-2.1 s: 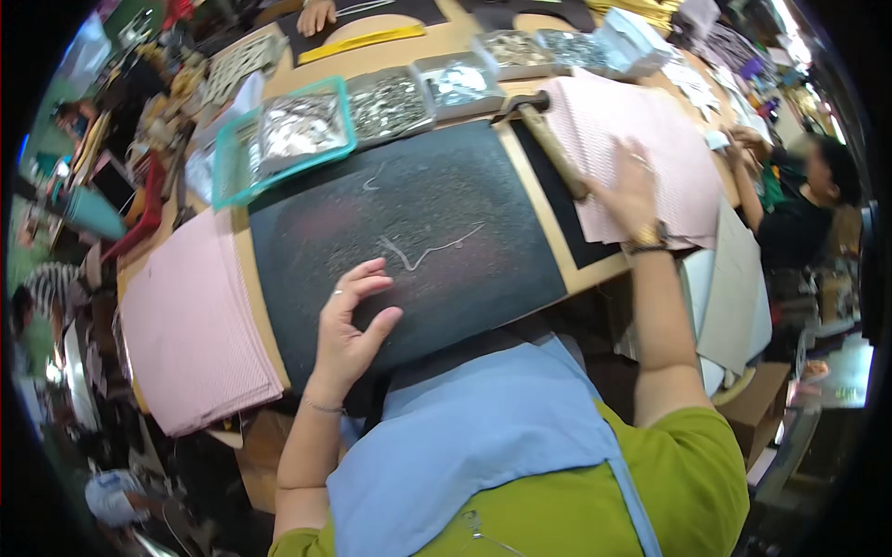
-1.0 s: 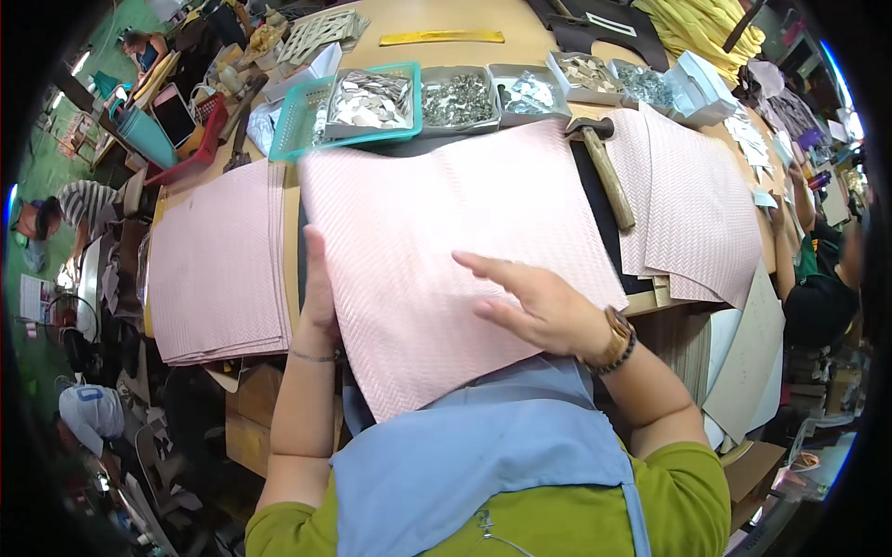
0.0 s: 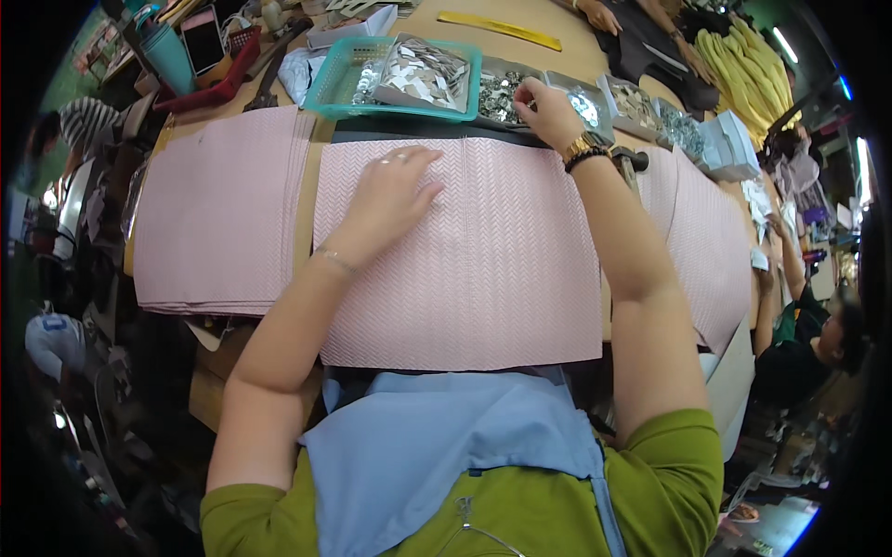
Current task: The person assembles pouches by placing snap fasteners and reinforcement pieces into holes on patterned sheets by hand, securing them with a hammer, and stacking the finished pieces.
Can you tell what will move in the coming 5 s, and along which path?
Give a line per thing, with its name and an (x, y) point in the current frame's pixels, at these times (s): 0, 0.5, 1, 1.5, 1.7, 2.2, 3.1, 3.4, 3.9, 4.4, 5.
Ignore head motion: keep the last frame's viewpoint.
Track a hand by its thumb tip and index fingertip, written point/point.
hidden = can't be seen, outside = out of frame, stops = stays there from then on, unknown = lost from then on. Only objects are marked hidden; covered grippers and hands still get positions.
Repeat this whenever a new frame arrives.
pink patterned sheet: (460, 253) (460, 253) (460, 253) (460, 253) (460, 253) (460, 253) (459, 252) (458, 252) (455, 247) (460, 272) (473, 283)
metal snap fastener: (520, 102) (486, 171) (483, 182) (473, 187) (470, 188) (484, 165) (471, 157) (464, 159) (467, 148) hidden hidden
left hand: (434, 182)/(430, 148) (478, 180)/(487, 168) (476, 189)/(481, 179) (468, 189)/(474, 187) (465, 189)/(469, 189) (451, 164)/(438, 138) (456, 147)/(452, 133) (454, 147)/(448, 131) (454, 156)/(457, 132) (451, 287)/(451, 273) (473, 274)/(466, 270)
right hand: (511, 107)/(516, 103) (497, 167)/(488, 164) (490, 182)/(483, 172) (480, 201)/(472, 177) (478, 201)/(472, 181) (486, 170)/(487, 152) (474, 165)/(477, 153) (468, 169)/(471, 157) (468, 163)/(473, 148) (488, 295)/(481, 286) (466, 92)/(463, 86)

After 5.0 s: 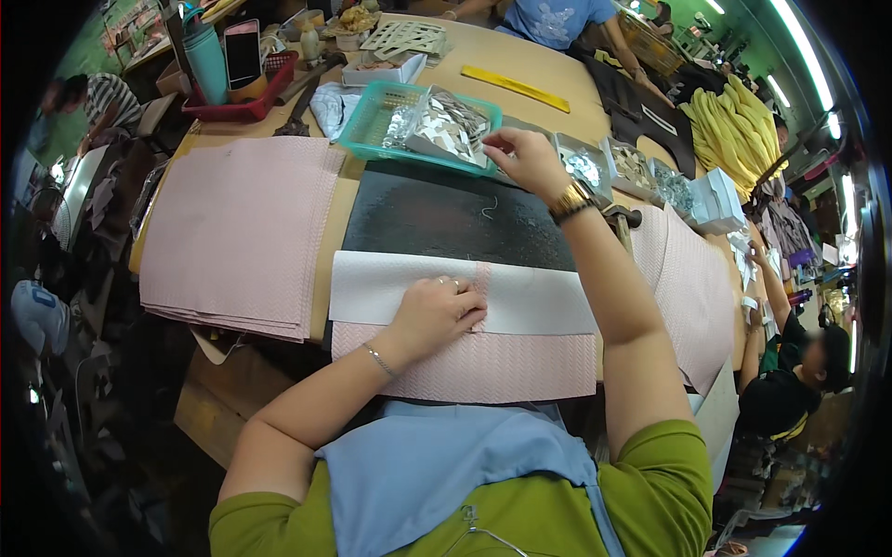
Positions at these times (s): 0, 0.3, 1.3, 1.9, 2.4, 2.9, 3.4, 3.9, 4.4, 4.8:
pink patterned sheet: (481, 323) (481, 319) (464, 340) (464, 337) (466, 333) (483, 331) (481, 329) (477, 330) (471, 331) (467, 336)
small white reinforcement piece: hidden (434, 136) (478, 307) (476, 309) (478, 315) (480, 321) (483, 306) (481, 308) (483, 303) (479, 310)
small metal washer: hidden hidden hidden hidden hidden hidden hidden (571, 168) (494, 287) (479, 302)
left hand: (483, 314)/(476, 310) (480, 311)/(474, 307) (472, 303)/(478, 283) (466, 305)/(471, 276) (466, 300)/(472, 282) (476, 309)/(473, 305) (474, 305)/(473, 302) (475, 308)/(470, 306) (478, 312)/(478, 286) (476, 315)/(476, 291)
right hand: (487, 149)/(485, 142) (441, 139)/(435, 130) (489, 317)/(486, 308) (486, 307)/(494, 300) (483, 305)/(484, 296) (577, 165)/(580, 159) (561, 177)/(568, 172) (568, 170)/(566, 167) (501, 290)/(497, 283) (488, 306)/(485, 296)

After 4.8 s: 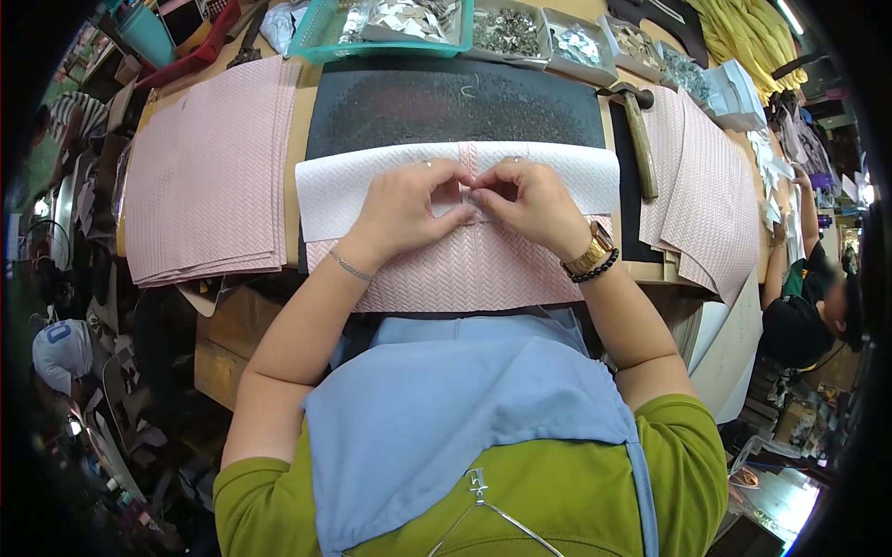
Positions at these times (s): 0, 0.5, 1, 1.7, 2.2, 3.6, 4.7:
pink patterned sheet: (460, 234) (464, 230) (460, 225) (453, 230) (457, 238) (459, 184) hidden
wooden-handled hammer: (641, 139) (643, 134) (563, 222) (551, 217) (540, 202) (645, 140) (645, 140)
metal snap fastener: hidden hidden hidden hidden hidden (459, 88) (191, 95)
left hand: (468, 208)/(465, 180) (469, 200)/(468, 191) (465, 202)/(465, 193) (463, 200)/(460, 191) (476, 219)/(461, 132) (315, 124)/(309, 130) unknown
right hand: (481, 195)/(478, 185) (636, 142)/(651, 140) (574, 265)/(579, 208) (558, 262)/(559, 205) (563, 246)/(539, 189) (623, 164)/(631, 136) (689, 189)/(699, 178)

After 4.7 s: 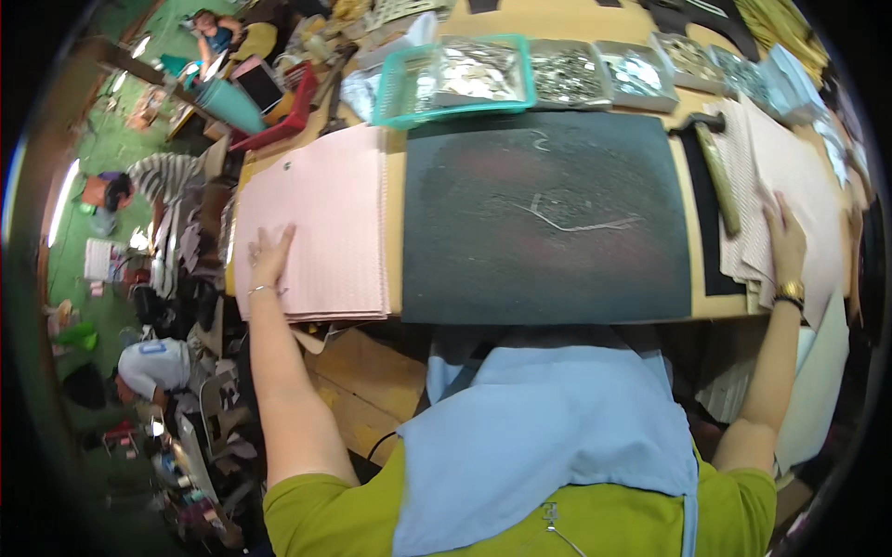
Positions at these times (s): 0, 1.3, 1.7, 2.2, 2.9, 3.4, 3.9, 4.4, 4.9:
pink patterned sheet: (800, 202) (570, 252) (550, 256) stops
metal snap fastener: hidden hidden hidden hidden hidden (564, 82) (566, 194) (566, 151) (552, 154)
right hand: (770, 208)/(778, 192) (596, 267)/(585, 242) (580, 216)/(574, 189) (574, 206)/(571, 191) (574, 195)/(573, 187) (580, 186)/(579, 166) (578, 209)/(573, 189) (570, 158)/(565, 142) (558, 163)/(556, 151)

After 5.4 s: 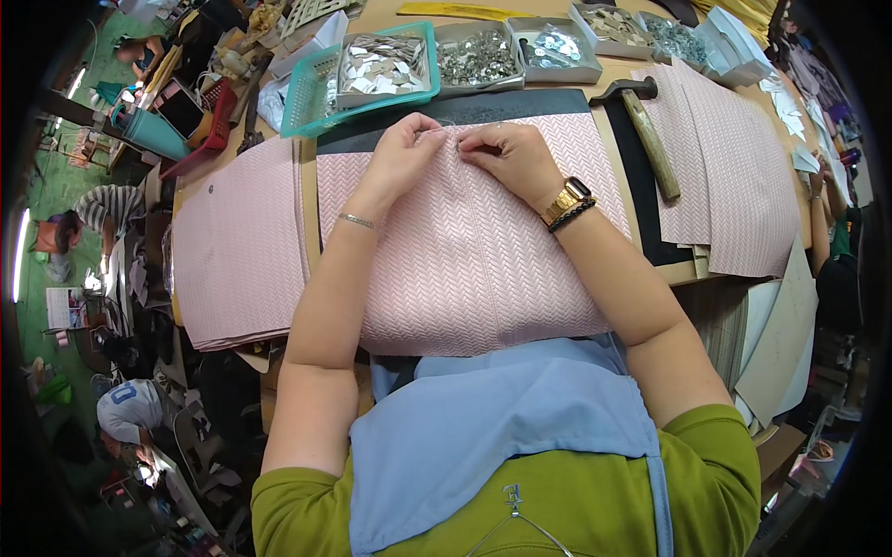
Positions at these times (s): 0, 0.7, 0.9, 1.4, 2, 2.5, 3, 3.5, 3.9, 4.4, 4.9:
pink patterned sheet: (471, 242) (477, 261) (479, 265) (480, 265) (480, 269) (475, 272) (480, 276) (479, 276) (480, 276) (479, 278) (481, 271)
small white reinforcement piece: hidden hidden hidden hidden hidden (368, 51) (478, 242) (477, 242) (476, 242) (475, 242) hidden
left hand: (443, 134)/(439, 135) (451, 254)/(455, 243) (475, 263)/(468, 252) (474, 229)/(471, 220) (349, 52)/(346, 52) (369, 61)/(357, 53) (470, 246)/(471, 237) (469, 239)/(464, 222) (472, 239)/(463, 220) (469, 237)/(458, 221) (468, 249)/(469, 238)
right hand: (465, 155)/(463, 146) (498, 238)/(497, 233) (497, 261)/(494, 252) (497, 259)/(500, 251) (496, 258)/(504, 253) (493, 256)/(500, 251) (495, 241)/(493, 223) (491, 237)/(494, 223) stops

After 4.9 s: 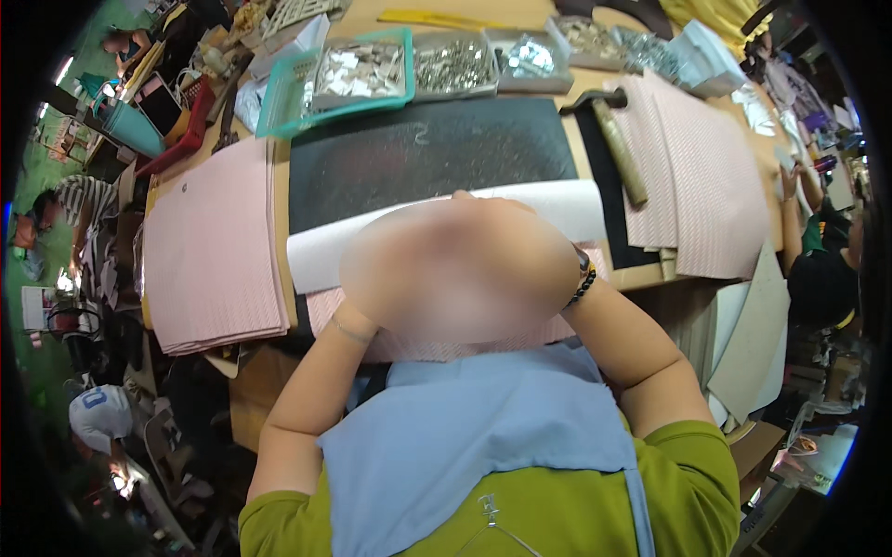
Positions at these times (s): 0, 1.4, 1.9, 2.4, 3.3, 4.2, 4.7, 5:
wooden-handled hammer: (617, 145) (617, 145) (617, 145) (617, 145) (617, 145) (587, 243) (535, 257) (534, 251)
small metal washer: hidden hidden (550, 58) (442, 211) hidden (454, 240) stops
left hand: (439, 249)/(440, 238) (454, 241)/(450, 236) (455, 242)/(450, 237) (444, 245)/(438, 204) (448, 247)/(450, 231) (447, 245)/(444, 237) stops
right hand: (462, 232)/(463, 222) (537, 57)/(538, 55) (544, 59)/(544, 51) (465, 220)/(452, 210) (514, 190)/(515, 167) (584, 295)/(597, 244) (548, 309)/(543, 255) (549, 300)/(543, 247)

